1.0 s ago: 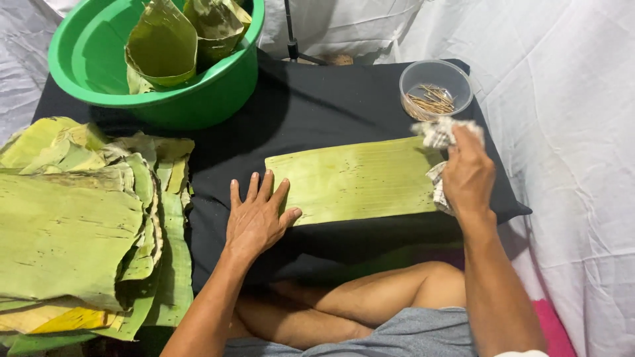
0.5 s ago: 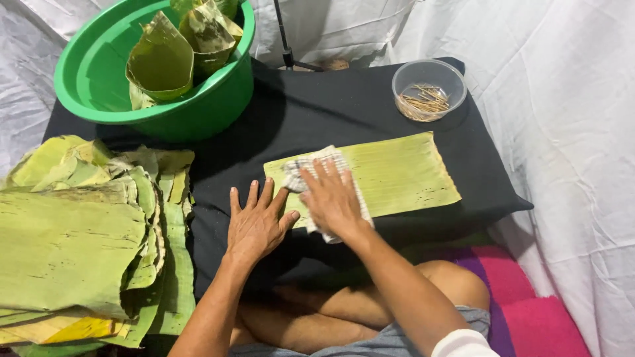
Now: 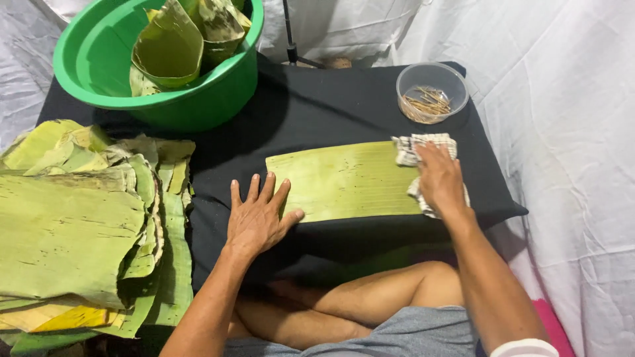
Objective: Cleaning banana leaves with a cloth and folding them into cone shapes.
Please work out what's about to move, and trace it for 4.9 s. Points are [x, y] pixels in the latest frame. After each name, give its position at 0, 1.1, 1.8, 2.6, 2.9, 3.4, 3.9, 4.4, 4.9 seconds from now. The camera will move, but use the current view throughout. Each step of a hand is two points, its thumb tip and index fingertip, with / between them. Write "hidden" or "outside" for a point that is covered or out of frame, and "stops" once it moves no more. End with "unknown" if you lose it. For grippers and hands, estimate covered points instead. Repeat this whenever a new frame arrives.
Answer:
rectangular banana leaf strip: [359, 180] [359, 180] [353, 173] [344, 187] [343, 188] [349, 186] stops
white checkered cloth: [429, 171] [428, 172] [469, 177] [469, 177] [458, 178] [461, 150] [306, 191] [392, 170] [304, 188]
left hand: [301, 211]/[285, 183] [307, 237]/[287, 186] [274, 195]/[281, 188] [268, 168]/[264, 163] [267, 173]/[260, 153] [278, 185]/[274, 177] [270, 198]/[269, 189] [271, 195]/[271, 175] [273, 196]/[269, 181]
right hand: [421, 168]/[416, 149] [410, 169]/[410, 149] [412, 218]/[413, 184] [415, 155]/[421, 150] [429, 157]/[439, 145] [465, 143]/[469, 123] [281, 196]/[288, 170] [375, 165]/[378, 147] [297, 182]/[294, 160]

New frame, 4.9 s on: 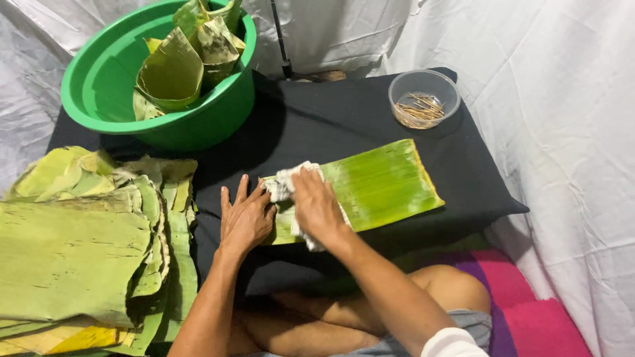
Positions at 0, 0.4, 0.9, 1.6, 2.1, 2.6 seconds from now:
white checkered cloth: [304, 200] [370, 180] [421, 163] [369, 182] [447, 178] [456, 181]
left hand: [274, 209]/[270, 194] [274, 207]/[272, 188] [273, 208]/[271, 188] [272, 208]/[270, 188] [273, 210]/[270, 187] [267, 201]/[267, 179]
right hand: [297, 194]/[293, 173] [351, 178]/[360, 159] [425, 156]/[426, 134] [350, 180]/[360, 159] [434, 166]/[432, 141] [401, 165]/[394, 142]

